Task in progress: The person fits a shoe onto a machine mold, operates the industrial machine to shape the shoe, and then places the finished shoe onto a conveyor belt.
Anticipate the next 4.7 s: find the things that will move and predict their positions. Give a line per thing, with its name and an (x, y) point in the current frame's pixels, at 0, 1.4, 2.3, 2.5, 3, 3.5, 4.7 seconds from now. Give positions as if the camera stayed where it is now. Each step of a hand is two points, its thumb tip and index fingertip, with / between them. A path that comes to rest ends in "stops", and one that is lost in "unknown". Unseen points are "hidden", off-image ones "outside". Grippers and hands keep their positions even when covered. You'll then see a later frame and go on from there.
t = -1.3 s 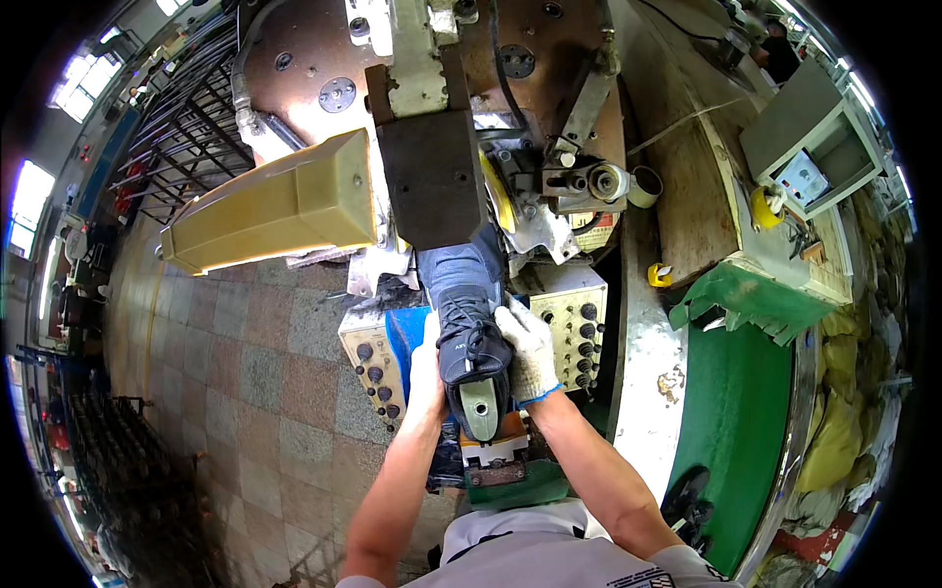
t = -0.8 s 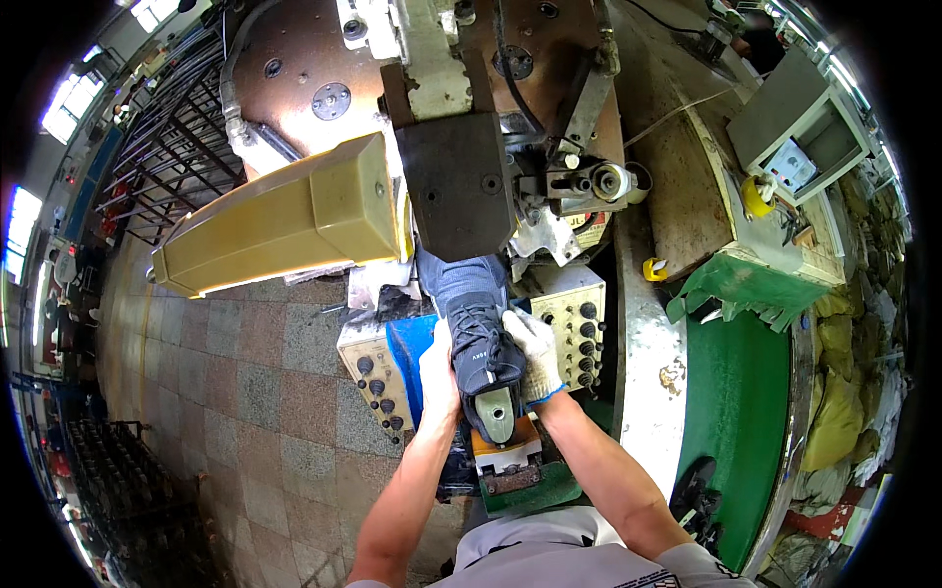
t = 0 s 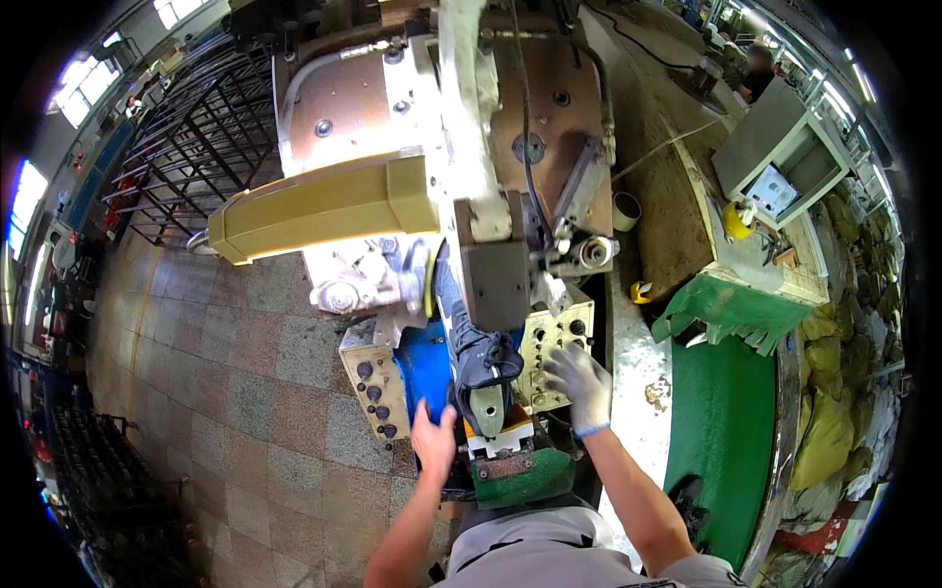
black sneaker on a last: (456, 470) (630, 438) (686, 475) stops
black sneaker on a last: hidden (733, 341) (680, 340) (688, 346) (666, 397) (521, 371) (481, 339)
left hand: (445, 410)/(423, 400) (452, 421)/(451, 415) (379, 472)/(367, 467) (379, 488)/(370, 485) (550, 389)/(541, 375) (462, 359)/(450, 343) (447, 338)/(464, 328)
right hand: (580, 353)/(569, 343) (671, 399)/(655, 386) (681, 331)/(691, 350) (691, 336)/(692, 339) (656, 432)/(633, 417) (547, 373)/(527, 348) (504, 328)/(491, 323)

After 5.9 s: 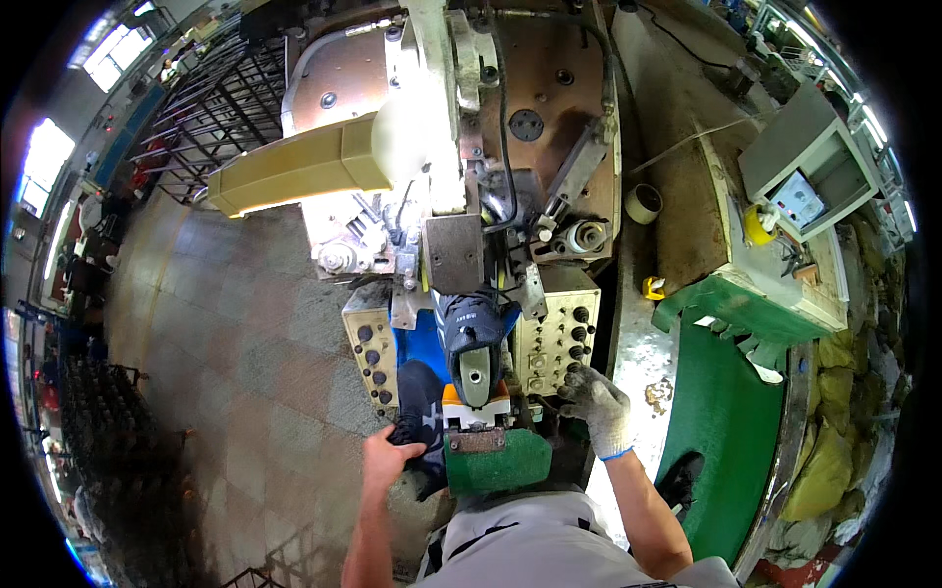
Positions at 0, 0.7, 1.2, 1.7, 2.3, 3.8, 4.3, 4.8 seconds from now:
black sneaker on a last: (421, 426) (608, 426) (668, 466) (657, 466) (693, 459) (681, 470) stops
black sneaker on a last: (469, 326) (469, 326) (469, 326) (469, 326) (469, 326) (446, 363) (684, 476) (680, 552)
left hand: (419, 448)/(404, 434) (429, 394)/(439, 400) (717, 386)/(708, 406) (700, 407)/(688, 410) (396, 392)/(396, 386) (370, 354)/(367, 336) (491, 374)/(481, 356) (487, 403)/(475, 391)
right hand: (598, 383)/(584, 369) (655, 394)/(623, 382) (693, 462)/(675, 433) (692, 455)/(670, 435) (675, 438)/(683, 432) (569, 446)/(615, 371) (705, 503)/(706, 495) (721, 536)/(721, 540)

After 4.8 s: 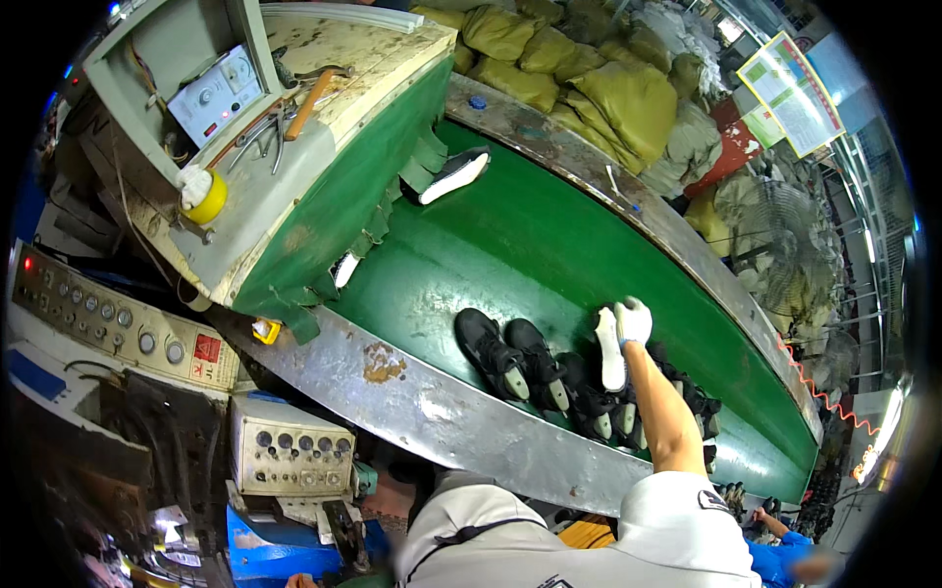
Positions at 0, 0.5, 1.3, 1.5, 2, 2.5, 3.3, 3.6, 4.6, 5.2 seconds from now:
black sneaker on a last: (449, 175) (449, 175) (458, 229) (415, 306) (263, 559) outside (219, 583) (220, 582) (237, 584) (215, 581)
left hand: (307, 577)/(297, 578) (303, 584)/(296, 581) outside/(306, 587) (311, 583)/(301, 581) (241, 549)/(244, 537) outside/(211, 587) (229, 575)/(232, 559) (232, 571)/(232, 555) (231, 577)/(231, 564) (232, 582)/(236, 567)
right hand: (617, 305)/(624, 301) (443, 199)/(456, 208) (462, 241)/(457, 238) (456, 323)/(429, 320) (288, 523)/(279, 512) (220, 562)/(217, 549) (210, 553)/(213, 551) (207, 550)/(215, 555) (225, 551)/(227, 549) (220, 559)/(213, 542)

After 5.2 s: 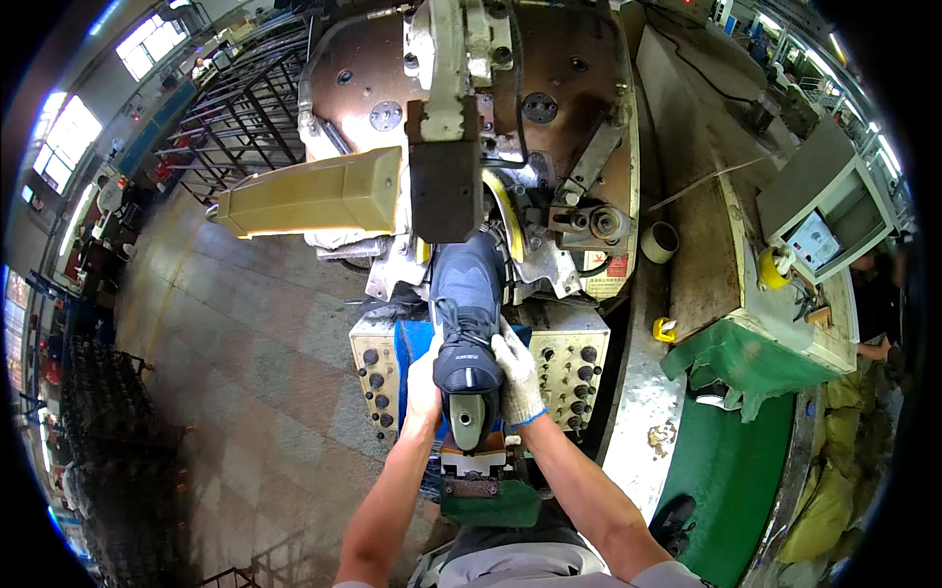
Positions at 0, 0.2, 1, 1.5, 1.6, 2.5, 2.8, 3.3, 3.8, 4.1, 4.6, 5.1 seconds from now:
black sneaker on a last: (467, 331) (478, 339) (481, 349) (480, 347) (477, 349) (481, 361) (483, 361) (484, 370) (463, 338) (433, 346) (422, 339) (422, 342)
black sneaker on a last: (711, 395) (711, 395) (711, 395) (711, 395) (711, 395) (711, 395) (711, 395) (711, 395) (711, 395) (711, 395) (718, 410) (697, 429)
left hand: (433, 339)/(459, 345) (442, 339)/(464, 344) (438, 336)/(466, 338) (447, 341)/(467, 332) (442, 335)/(465, 332) (446, 335)/(473, 336) (459, 345)/(471, 336) (435, 344)/(457, 349) (501, 388)/(473, 360) (467, 386)/(451, 364) (453, 378)/(431, 363) (457, 378)/(442, 359)
right hand: (494, 335)/(488, 315) (504, 334)/(498, 313) (501, 336)/(498, 314) (503, 332)/(500, 312) (501, 334)/(491, 318) (503, 338)/(490, 331) (504, 336)/(490, 330) (521, 352)/(512, 338) (632, 435)/(625, 431) (671, 435)/(668, 437) (708, 403)/(707, 409) (691, 455)/(682, 434)

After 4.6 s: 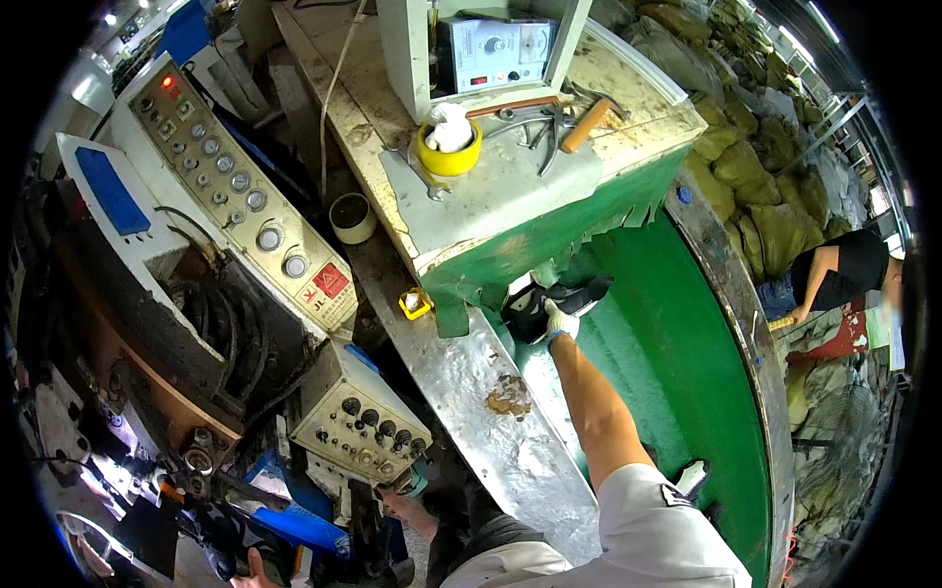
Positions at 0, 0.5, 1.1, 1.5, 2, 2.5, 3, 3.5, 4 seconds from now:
black sneaker on a last: (224, 537) (230, 532) (295, 551) (295, 551) hidden hidden hidden hidden (329, 523)
black sneaker on a last: (553, 304) (493, 411) (282, 547) (249, 532) (247, 516) (265, 505) (275, 499) (281, 489) (291, 462)
left hand: (252, 553)/(238, 550) (255, 549)/(240, 542) (228, 545)/(232, 526) (207, 525)/(203, 511) (224, 527)/(232, 516) (246, 518)/(248, 507) (254, 518)/(246, 507) (259, 524)/(269, 515) (332, 538)/(309, 544)
right hand: (541, 300)/(548, 302) (519, 430)/(499, 404) (299, 541)/(291, 513) (246, 523)/(242, 500) (232, 502)/(230, 487) (239, 494)/(244, 480) (244, 490)/(249, 482) (263, 499)/(265, 485) (373, 516)/(382, 485)

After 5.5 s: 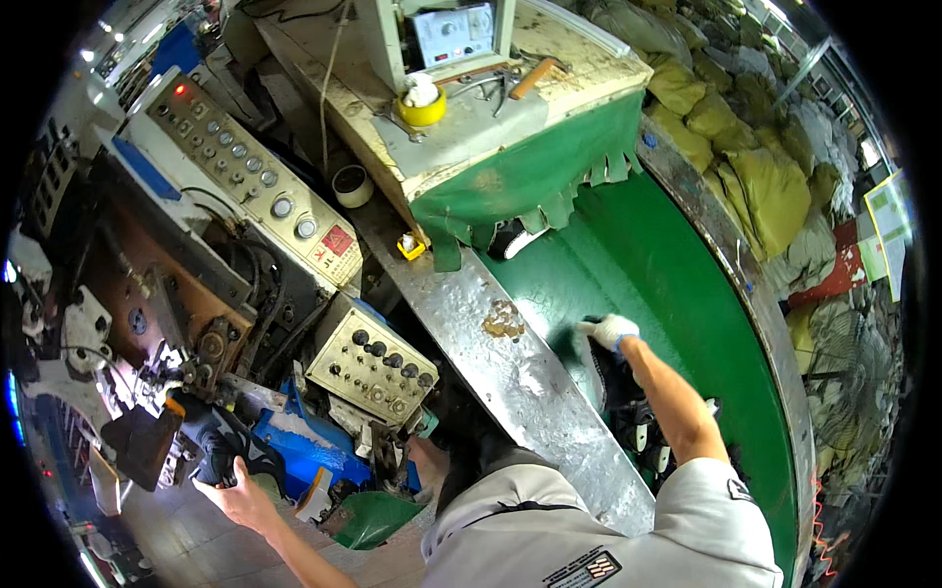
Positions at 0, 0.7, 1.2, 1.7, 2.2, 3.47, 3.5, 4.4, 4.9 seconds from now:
black sneaker on a last: (606, 367) (610, 336) stops
black sneaker on a last: (224, 445) (340, 461) (340, 461) (340, 461) (340, 461) hidden hidden (356, 512) (281, 567)
black sneaker on a last: (515, 238) (503, 241) (499, 277) (308, 444) (228, 461) (238, 446) (239, 445) (251, 451) (251, 451)
left hand: (231, 461)/(195, 474) (296, 514)/(304, 512) (305, 506)/(311, 504) (289, 438)/(288, 422) (232, 458)/(222, 447) (258, 438)/(260, 425) (261, 439)/(259, 426) (374, 485)/(350, 478) (308, 587)/(302, 570)
right hand: (577, 326)/(595, 332) (504, 232)/(537, 246) (520, 293)/(508, 285) (374, 422)/(362, 414) (262, 427)/(263, 409) (256, 406)/(261, 413) (257, 405)/(263, 412) (371, 399)/(376, 388) (335, 449)/(330, 432)

